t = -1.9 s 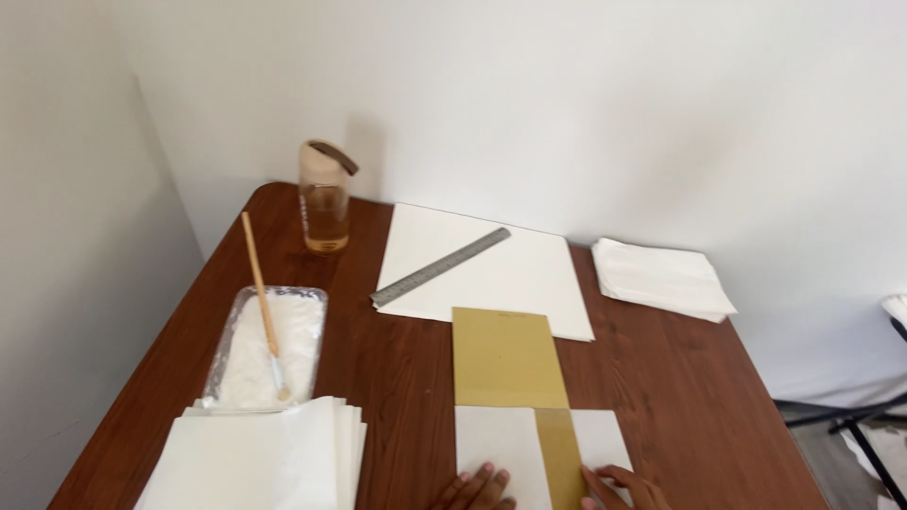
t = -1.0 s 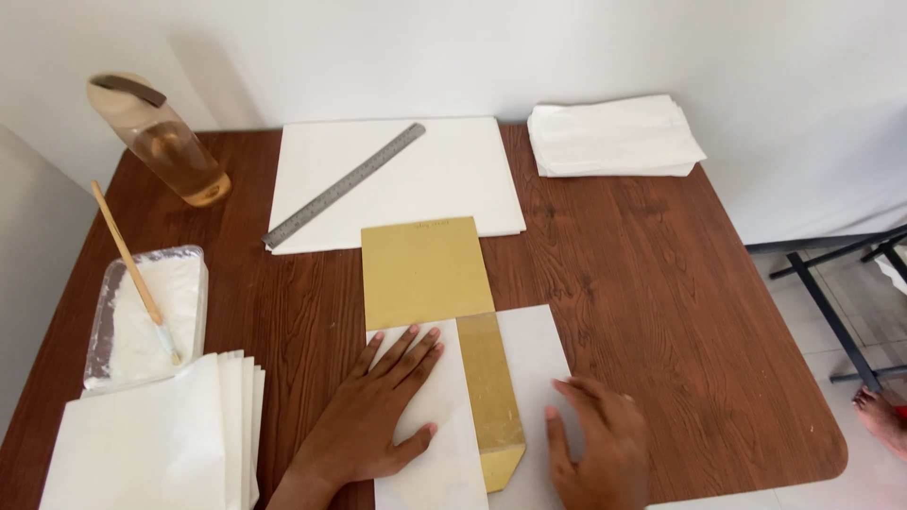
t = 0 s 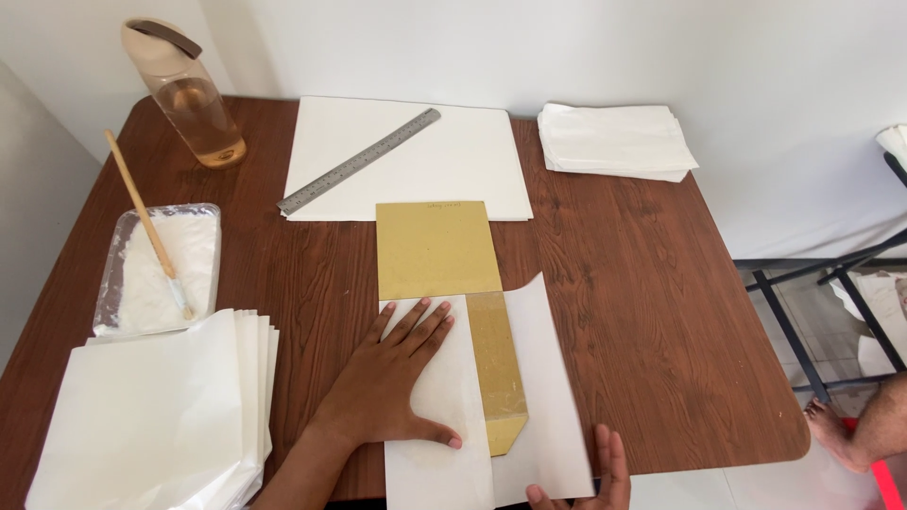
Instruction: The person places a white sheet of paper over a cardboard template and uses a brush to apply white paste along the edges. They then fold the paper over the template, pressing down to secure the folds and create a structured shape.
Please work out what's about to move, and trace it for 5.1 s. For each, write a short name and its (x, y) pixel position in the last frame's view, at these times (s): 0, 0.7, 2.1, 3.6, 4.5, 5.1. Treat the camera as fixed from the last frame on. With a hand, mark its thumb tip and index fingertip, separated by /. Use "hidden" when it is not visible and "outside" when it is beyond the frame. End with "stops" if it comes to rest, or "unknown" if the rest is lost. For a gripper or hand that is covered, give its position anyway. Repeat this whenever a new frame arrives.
white paper sheet folded into a bag: (465, 397) (449, 398) (446, 396) stops
left hand: (462, 450)/(451, 314) (456, 451)/(444, 313) (460, 426)/(439, 311) (460, 433)/(440, 317) unknown
right hand: (527, 490)/(613, 437) (490, 481)/(482, 477) (502, 435)/(501, 399) (515, 485)/(521, 480) (488, 485)/(484, 489) (481, 494)/(477, 500)

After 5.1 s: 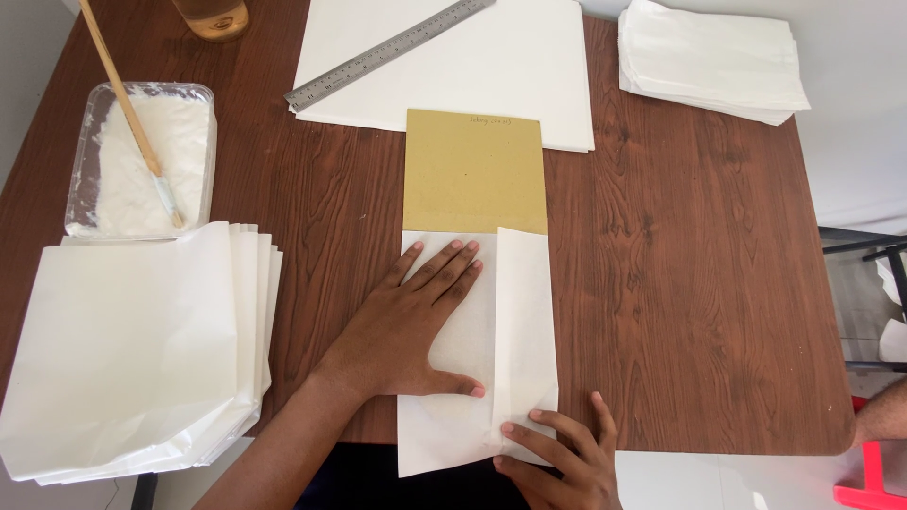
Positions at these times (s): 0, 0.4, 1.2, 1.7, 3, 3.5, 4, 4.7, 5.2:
white paper sheet folded into a bag: (476, 347) (477, 350) (481, 345) (476, 352) (472, 357) (467, 359) (476, 366) (475, 374) (458, 400)
left hand: (487, 399)/(480, 263) (487, 400)/(479, 261) (500, 389)/(492, 263) (497, 297)/(500, 252) (486, 334)/(490, 266) (472, 445)/(480, 296) (461, 497)/(468, 386) (397, 427)/(438, 397) (401, 430)/(445, 361)
right hand: (504, 462)/(500, 468) (536, 490)/(529, 478) (508, 377)/(520, 289) (505, 378)/(511, 289) (490, 502)/(462, 474) (506, 479)/(489, 415) (524, 487)/(530, 480) (589, 475)/(565, 460) (554, 452)/(528, 437)

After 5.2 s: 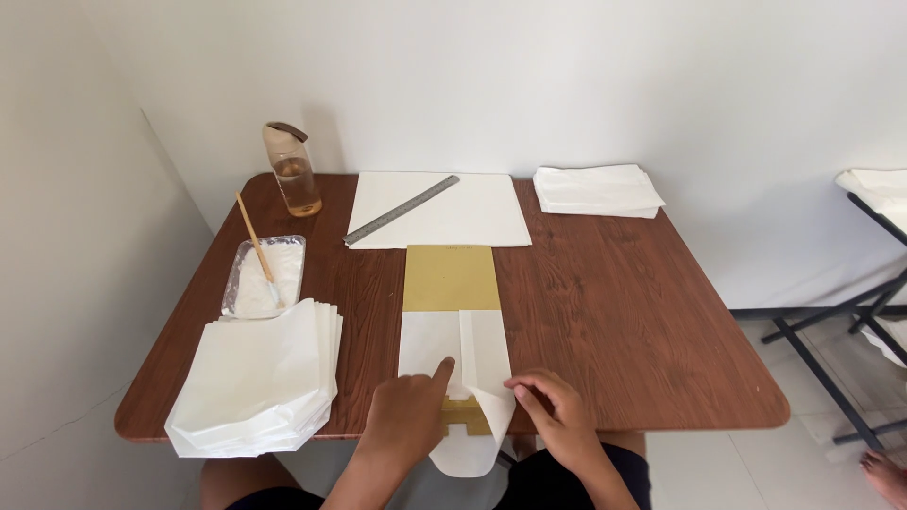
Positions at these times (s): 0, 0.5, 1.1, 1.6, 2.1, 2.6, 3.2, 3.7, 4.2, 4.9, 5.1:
white paper sheet folded into a bag: (456, 377) (449, 366) (449, 354) (454, 353) (456, 353) (453, 370) (452, 367) (461, 374) (470, 405) (461, 345) (461, 342)
yellow cardboard template: (451, 285) (451, 285) (451, 285) (451, 285) (451, 285) (451, 285) (451, 285) (466, 289) (467, 309) (443, 268) (436, 267)
left hand: (423, 415)/(447, 363) (442, 394)/(452, 364) (444, 347)/(433, 364) (454, 336)/(444, 350) (457, 334)/(441, 345) (450, 441)/(455, 427) (451, 444)/(457, 439) (426, 423)/(450, 402) (443, 436)/(450, 427) (466, 418)/(446, 370) (437, 363)/(454, 345)
right hand: (517, 387)/(503, 390) (478, 379)/(476, 389) (474, 363)/(475, 380) (472, 363)/(475, 377) (473, 362)/(475, 370) (469, 361)/(474, 373) (470, 358)/(476, 370) (471, 367)/(484, 372) (525, 455)/(561, 484) (503, 363)/(527, 337) (502, 368)/(503, 352)

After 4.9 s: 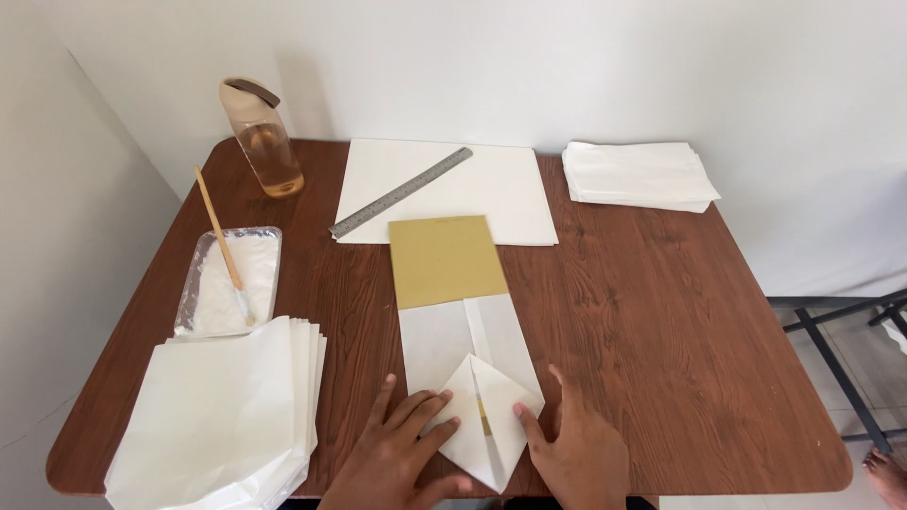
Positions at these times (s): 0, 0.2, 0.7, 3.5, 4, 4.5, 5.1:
white paper sheet folded into a bag: (471, 382) (470, 382) (480, 382) hidden hidden (421, 349) (449, 369)
wooden paste brush: (224, 248) (224, 248) (224, 248) (222, 247) (216, 188) (399, 179) (552, 289)
left hand: (475, 490)/(451, 419) (440, 410)/(462, 387) (462, 385)/(476, 351) unknown
right hand: (520, 407)/(549, 369) (520, 417)/(521, 393) (506, 441)/(504, 415) (178, 217)/(201, 230) (167, 197)/(179, 199) (368, 151)/(383, 165) (554, 266)/(547, 280)

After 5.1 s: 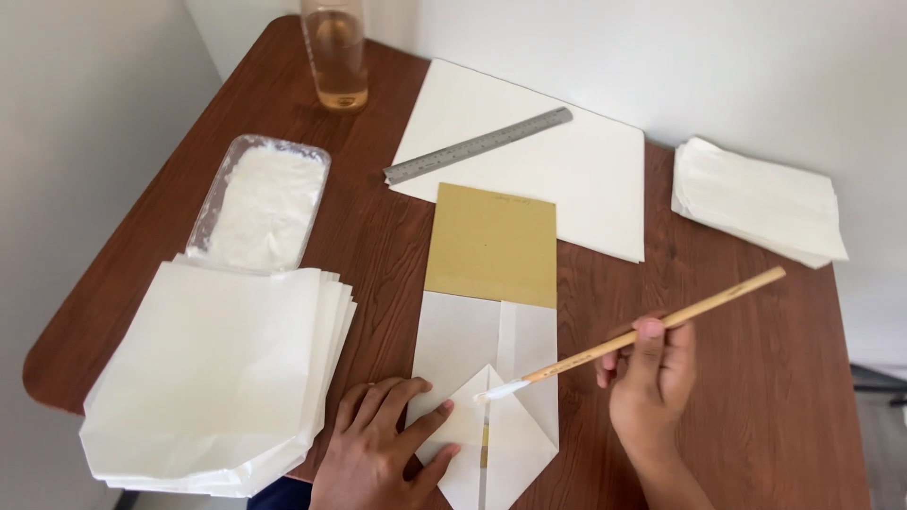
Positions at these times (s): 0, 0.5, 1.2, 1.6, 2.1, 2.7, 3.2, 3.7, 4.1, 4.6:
wooden paste brush: (633, 336) (639, 346) (642, 377) (667, 379) (656, 343) (679, 356) (665, 347) (626, 354) (657, 363) (683, 365)
right hand: (658, 322)/(640, 332) (621, 342)/(612, 347) (617, 375)/(617, 374) (633, 372)/(631, 372) (645, 338)/(634, 345) (672, 351)/(654, 354) (661, 347)/(645, 353) (616, 347)/(610, 352) (629, 357)/(625, 361) (669, 362)/(655, 364)

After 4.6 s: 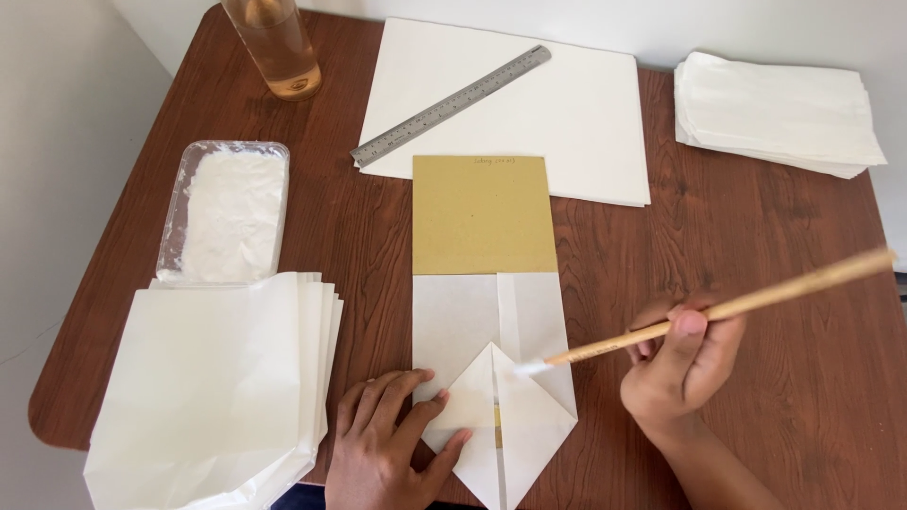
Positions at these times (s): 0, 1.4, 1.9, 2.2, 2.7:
wooden paste brush: (703, 315) (326, 85) (230, 153) (221, 166) (221, 166)
right hand: (683, 317)/(668, 320) (249, 107)/(261, 113) (168, 148)/(188, 154) (348, 282)/(337, 249) (500, 498)/(507, 440)

